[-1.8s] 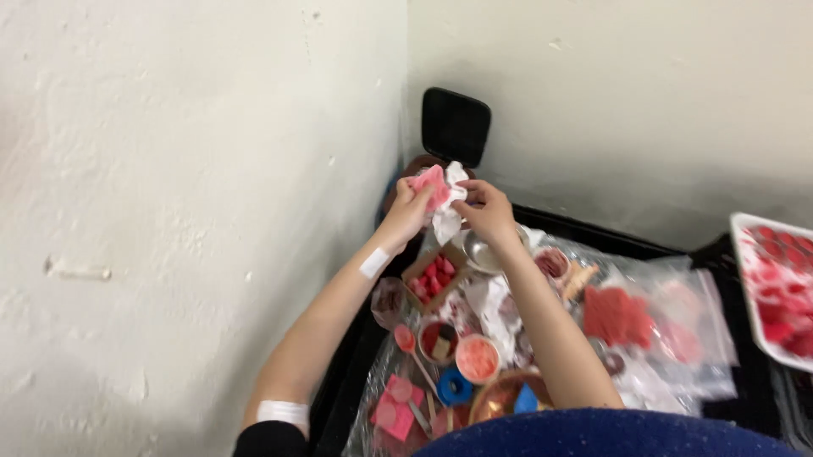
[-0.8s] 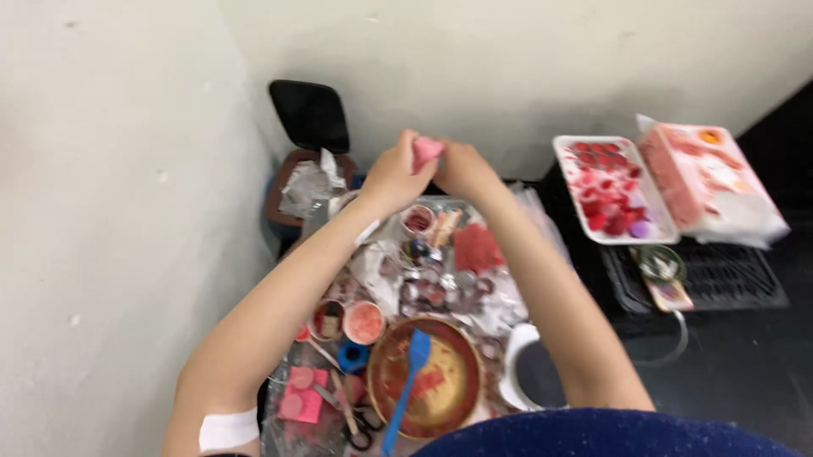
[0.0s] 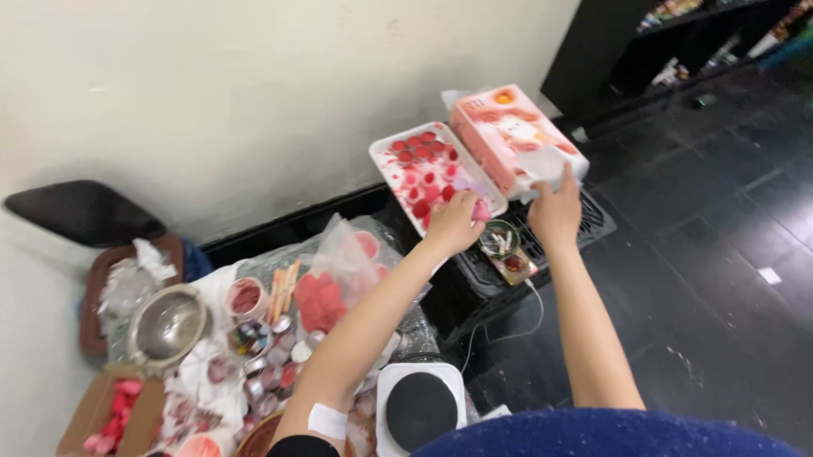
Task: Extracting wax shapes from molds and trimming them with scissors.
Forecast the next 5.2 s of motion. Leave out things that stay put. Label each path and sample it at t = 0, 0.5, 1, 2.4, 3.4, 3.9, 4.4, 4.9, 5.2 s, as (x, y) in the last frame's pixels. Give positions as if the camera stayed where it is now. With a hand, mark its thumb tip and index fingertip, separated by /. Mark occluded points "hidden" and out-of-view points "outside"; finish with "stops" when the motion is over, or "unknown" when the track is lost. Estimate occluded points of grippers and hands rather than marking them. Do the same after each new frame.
pink silicone mold: (480, 211) (476, 223) (473, 220) (483, 264) outside outside outside outside outside
white tissue sheet: (544, 168) (519, 162) (525, 168) (573, 247) outside outside outside outside outside
left hand: (482, 224)/(478, 199) (471, 233)/(475, 211) (468, 233)/(469, 209) (486, 280)/(471, 260) outside outside outside outside outside
right hand: (539, 198)/(536, 184) (516, 172)/(515, 173) (506, 177)/(502, 172) (622, 281)/(614, 275) outside outside outside outside outside

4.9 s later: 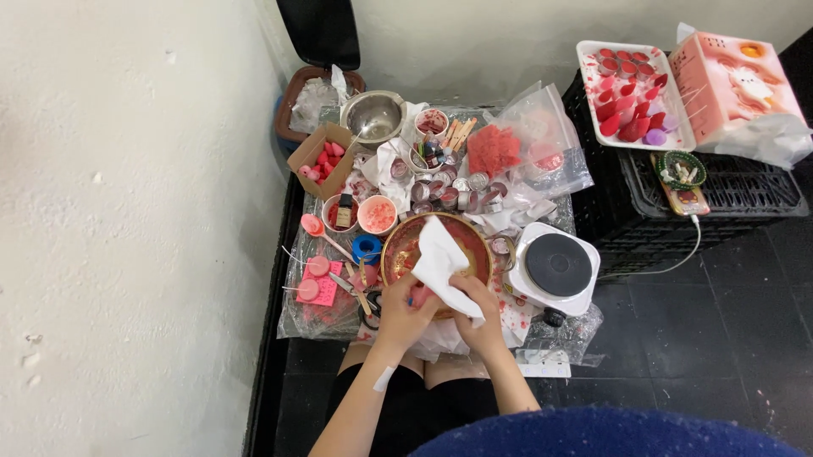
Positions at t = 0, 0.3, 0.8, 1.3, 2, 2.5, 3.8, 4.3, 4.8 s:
pink silicone mold: (418, 294) (427, 297) (434, 293) (445, 283) (455, 297) (446, 266) (351, 281) (388, 267) (479, 193)
white tissue sheet: (442, 263) (435, 262) (445, 261) (463, 256) (476, 277) (474, 247) (452, 280) (439, 298) (504, 236)
left hand: (438, 294)/(435, 273) (441, 296)/(441, 285) (440, 290)/(440, 282) (449, 300)/(453, 258) (460, 314)/(470, 273) (454, 283)/(461, 237) (351, 275)/(344, 247) (374, 265)/(384, 249) (360, 281)/(357, 257)
right hand: (455, 302)/(452, 283) (457, 293)/(449, 277) (460, 295)/(456, 275) (454, 297)/(444, 289) (463, 298)/(455, 285) (458, 284)/(452, 269) (462, 272)/(471, 258) (445, 286)/(440, 266) (495, 194)/(501, 189)

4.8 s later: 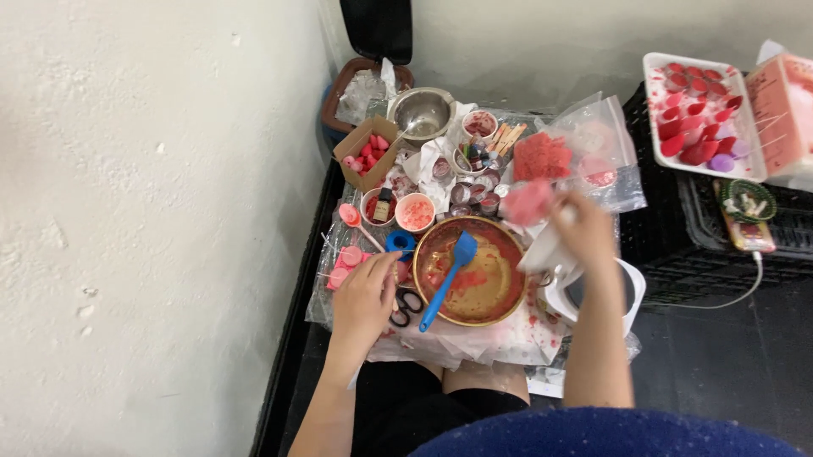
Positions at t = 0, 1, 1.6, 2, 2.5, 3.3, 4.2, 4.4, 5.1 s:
pink silicone mold: (528, 203) (521, 163) (512, 166) stops
white tissue sheet: (549, 250) (540, 216) (542, 269) (543, 270) (547, 277) (542, 295) (498, 307) (496, 308) (470, 304)
small pink silicone mold: (400, 272) (444, 204) (467, 178) (481, 162) (497, 144) stops
thin red wax scrap: hidden hidden hidden hidden (478, 283) (478, 283) (464, 275) (465, 269) hidden
left hand: (400, 277)/(400, 252) (446, 219)/(437, 191) (511, 141)/(506, 142) (511, 165)/(503, 146) (496, 206)/(493, 177) (459, 295)/(458, 283) (455, 271)/(455, 267) (458, 271)/(460, 266) (393, 258)/(399, 248)
right hand: (545, 206)/(551, 201) (525, 166)/(539, 164) (523, 230)/(531, 226) (525, 231)/(530, 227) (537, 241)/(553, 235) (565, 283)/(561, 276) (489, 268)/(481, 262) (473, 279)/(473, 267) (457, 308)/(463, 300)

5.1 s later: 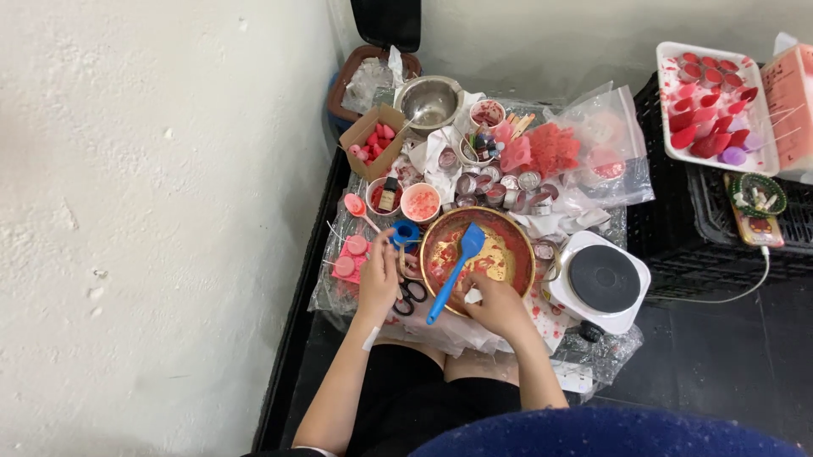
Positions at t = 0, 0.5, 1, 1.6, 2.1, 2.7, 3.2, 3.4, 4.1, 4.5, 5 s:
white tissue sheet: (474, 296) (484, 299) (485, 297) (489, 292) (488, 253) (484, 226) (479, 198) stops
paper cup of pink wax flakes: (420, 202) (420, 202) (420, 202) (420, 202) (420, 202) (420, 202) (420, 202) (420, 202) (420, 202) (420, 202) (426, 181)
red wax piece: hidden hidden hidden hidden (382, 239) (393, 237) (414, 230) (398, 236) (376, 249) (382, 254) (391, 262)
left hand: (397, 248)/(403, 238) (422, 272)/(420, 251) (411, 271)/(412, 242) (403, 262)/(401, 253) (386, 242)/(377, 238) (392, 241)/(383, 241) (417, 238)/(408, 236) (405, 243)/(396, 228) (385, 263)/(383, 253) (397, 257)/(396, 244) (427, 205)/(423, 201)
right hand: (460, 299)/(467, 291) (473, 304)/(480, 295) (475, 300)/(482, 291) (477, 293)/(483, 286) (513, 247)/(523, 220) (446, 199)/(463, 165) (445, 232)/(433, 225) (474, 233)/(457, 231) (479, 247)/(473, 239) (479, 250)/(475, 243) (480, 255)/(474, 249)

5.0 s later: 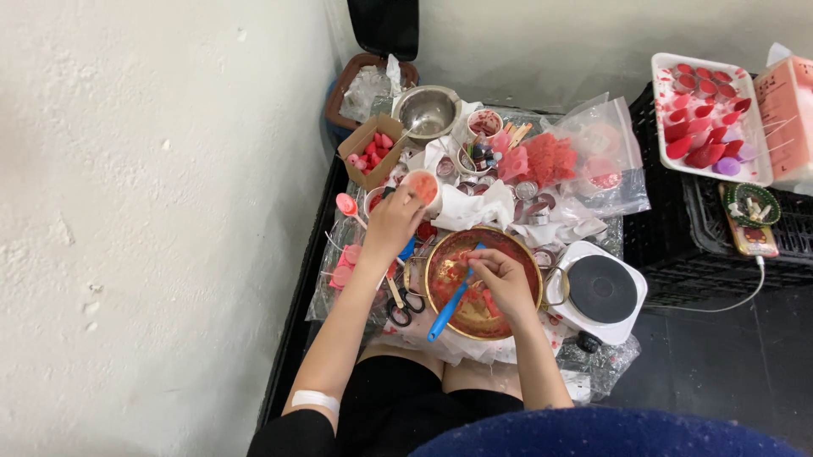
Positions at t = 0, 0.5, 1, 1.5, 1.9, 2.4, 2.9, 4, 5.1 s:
paper cup of pink wax flakes: (420, 189) (406, 166) (400, 168) stops
left hand: (422, 213)/(418, 208) (408, 190)/(412, 170) (467, 265)/(469, 252) (461, 268)/(462, 260) (462, 268)/(464, 260) (459, 271)/(458, 266) (456, 268)/(459, 264) (390, 164)/(383, 167) (386, 276)/(381, 269)
right hand: (474, 262)/(469, 257) (474, 265)/(469, 260) (478, 267)/(480, 254) (479, 269)/(483, 254) (474, 273)/(472, 263) (473, 274)/(470, 268) (472, 270)/(470, 265) (467, 278)/(470, 269) (432, 269)/(427, 259)

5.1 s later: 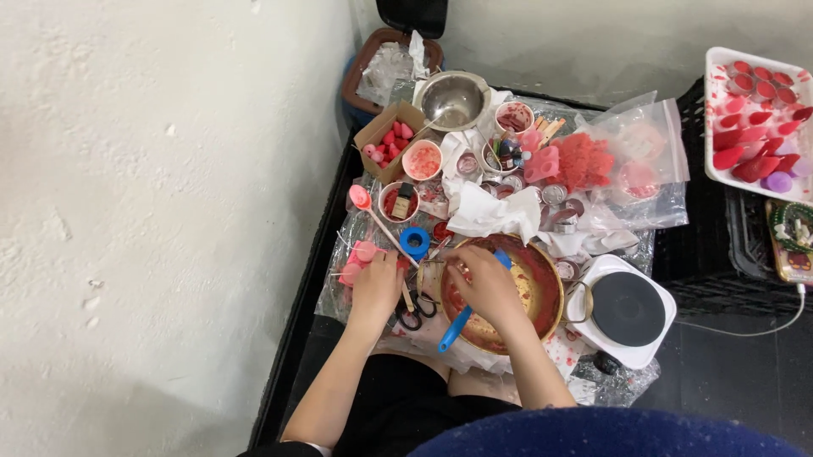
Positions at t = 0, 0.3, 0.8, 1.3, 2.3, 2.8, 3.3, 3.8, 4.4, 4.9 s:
black-handled scissors: (409, 302) (409, 302) (409, 302) (409, 302) (409, 302) (409, 302) (409, 302) (409, 302) (409, 302) (427, 279)
red wax piece: (400, 264) (400, 264) (409, 260) (418, 255) hidden hidden hidden hidden hidden hidden
left hand: (401, 270)/(396, 262) (404, 271)/(392, 259) (402, 262)/(401, 259) (419, 259)/(419, 252) (399, 296)/(396, 282) (405, 290)/(395, 288) (413, 281)/(397, 287) (415, 304)/(399, 299) (384, 252)/(379, 249) (388, 269)/(386, 258)
right hand: (451, 269)/(447, 258) (441, 219)/(434, 212) (439, 211)/(441, 212) (436, 218)/(435, 210) (454, 222)/(455, 221) (411, 286)/(414, 273) (422, 286)/(420, 275) (422, 279)/(421, 271) (424, 309)/(435, 284) (452, 285)/(457, 263)

